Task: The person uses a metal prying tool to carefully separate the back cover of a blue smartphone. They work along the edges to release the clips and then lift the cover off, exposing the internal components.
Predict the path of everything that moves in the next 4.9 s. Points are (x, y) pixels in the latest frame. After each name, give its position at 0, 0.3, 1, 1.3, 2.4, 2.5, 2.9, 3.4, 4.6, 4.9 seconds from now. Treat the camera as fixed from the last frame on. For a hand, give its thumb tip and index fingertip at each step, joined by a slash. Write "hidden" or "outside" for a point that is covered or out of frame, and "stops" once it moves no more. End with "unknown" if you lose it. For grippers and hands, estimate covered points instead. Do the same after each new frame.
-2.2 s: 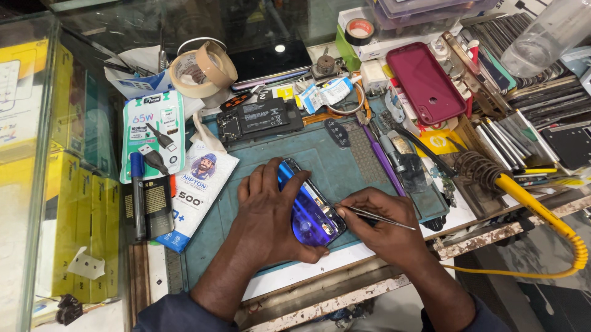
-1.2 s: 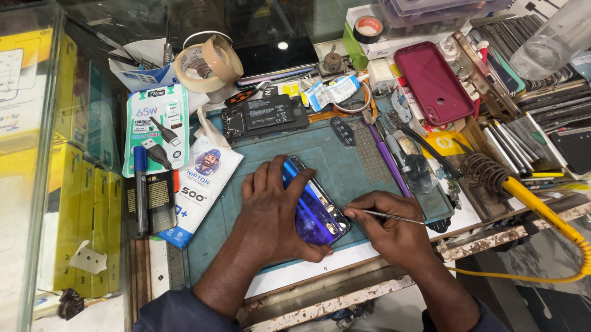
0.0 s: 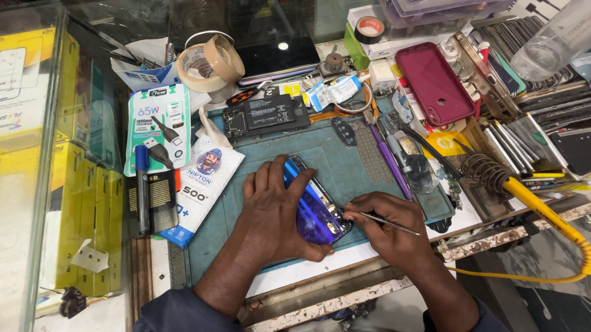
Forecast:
metal tweezers: (381, 220) (384, 218) (341, 199) (328, 201) (334, 200) (335, 201) (338, 202) (349, 203) (342, 195) (327, 194)
right hand: (349, 216)/(350, 209) (351, 215)/(353, 211) (339, 208)/(339, 198) (336, 212)/(341, 202) (341, 211)/(343, 200) (340, 210)/(343, 199) (344, 213)/(346, 200) (355, 217)/(357, 206) (335, 208)/(342, 198) (337, 208)/(344, 198)

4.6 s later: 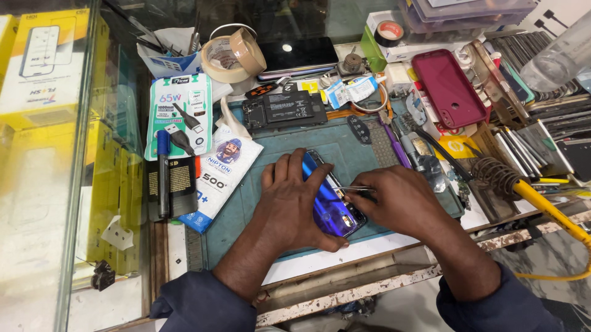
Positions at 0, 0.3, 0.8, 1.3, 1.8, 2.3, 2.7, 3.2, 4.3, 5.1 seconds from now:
metal tweezers: (356, 188) (342, 187) (359, 189) (425, 186) (401, 212) (400, 210) (396, 210) (400, 208) (399, 210) (387, 207)
left hand: (337, 250)/(328, 168) (336, 251)/(325, 168) (337, 251)/(327, 167) (340, 249)/(328, 166) (339, 249)/(328, 164) (339, 253)/(327, 165) (339, 253)/(326, 164) (348, 257)/(329, 164) (307, 171)/(299, 145) (348, 249)/(332, 148)
right hand: (349, 200)/(356, 192) (351, 200)/(358, 191) (360, 203)/(364, 194) (426, 177)/(390, 175) (369, 209)/(370, 196) (371, 208)/(372, 199) (368, 208)/(369, 198) (372, 202)/(375, 190) (367, 202)/(366, 189) (359, 197)/(358, 185)

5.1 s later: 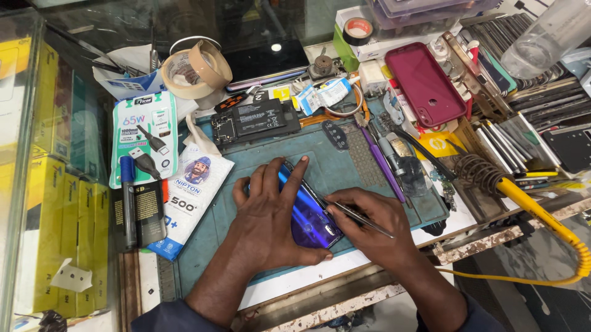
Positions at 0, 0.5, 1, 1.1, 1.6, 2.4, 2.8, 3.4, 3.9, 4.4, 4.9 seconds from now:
metal tweezers: (360, 219) (364, 219) (361, 218) (365, 217) (363, 219) (363, 221) (360, 223) (363, 219) (368, 231) (393, 214) (390, 218)
left hand: (324, 264)/(302, 159) (322, 263)/(301, 156) (323, 265)/(302, 157) (322, 264)/(302, 158) (322, 265)/(302, 159) (321, 265)/(301, 160) (321, 265)/(303, 162) (324, 266)/(302, 160) (313, 210)/(310, 206) (312, 211)/(280, 170) (332, 258)/(304, 158)
right hand: (330, 210)/(330, 196) (333, 212)/(333, 201) (332, 211)/(331, 198) (335, 210)/(335, 200) (335, 214)/(335, 202) (334, 215)/(333, 203) (331, 215)/(331, 204) (336, 211)/(336, 199) (339, 230)/(340, 216) (361, 201)/(358, 192) (355, 204)/(353, 192)

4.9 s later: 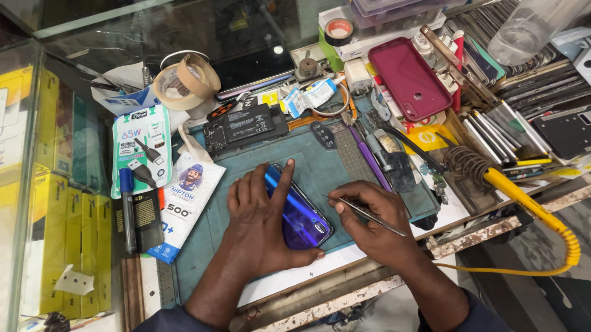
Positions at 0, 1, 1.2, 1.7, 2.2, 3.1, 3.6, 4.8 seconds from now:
blue smartphone: (297, 208) (297, 209) (292, 216) (277, 229) stops
metal tweezers: (370, 217) (350, 179) (344, 188) stops
left hand: (320, 259)/(286, 163) (318, 262)/(290, 171) (318, 266)/(285, 173) (312, 280)/(272, 202) (315, 278)/(272, 201) (313, 278)/(269, 204) (304, 268)/(264, 205) (292, 231)/(292, 220)
right hand: (338, 205)/(335, 194) (333, 199)/(341, 162) (333, 191)/(341, 161) (342, 208)/(342, 206) (350, 246)/(352, 243) (300, 59)/(294, 55) (307, 61)/(307, 54) (321, 231)/(314, 232)

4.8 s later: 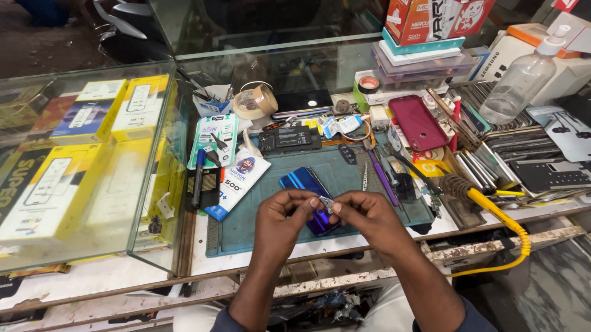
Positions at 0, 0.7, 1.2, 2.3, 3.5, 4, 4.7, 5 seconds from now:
blue smartphone: (309, 197) (309, 197) (309, 197) (309, 197) (301, 206) (291, 208) (303, 203) (310, 199)
small silver glue tube: (327, 204) (332, 224) (334, 227) (346, 207) (351, 201) (355, 201) (359, 200) (359, 204)
left hand: (314, 202)/(315, 196) (325, 228)/(323, 223) (321, 229)/(319, 227) (307, 227)/(304, 224) (319, 247)/(297, 168) (312, 245)/(286, 169) (322, 241)/(292, 171) (326, 241)/(295, 168)
right hand: (335, 208)/(329, 210) (339, 226)/(334, 225) (335, 230)/(331, 228) (335, 214)/(332, 205) (344, 205)/(343, 199) (331, 201)/(334, 199) (348, 206)/(347, 199) (350, 210)/(348, 204)

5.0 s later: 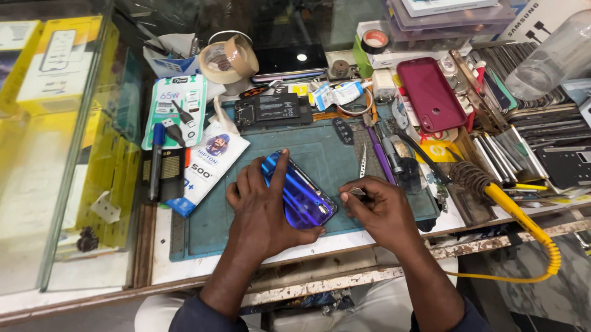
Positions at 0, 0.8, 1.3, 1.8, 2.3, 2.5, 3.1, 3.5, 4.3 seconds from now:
small silver glue tube: (356, 191) (338, 179) (331, 170) (345, 180) (341, 184) (341, 184) (339, 184) (338, 177) (337, 185)
right hand: (345, 198)/(343, 191) (328, 186)/(327, 178) (321, 179)/(318, 170) (337, 189)/(333, 178) (331, 192)/(330, 182) (330, 192)/(329, 182) (327, 193)/(327, 179) (327, 190)/(327, 171) (328, 194)/(330, 176)

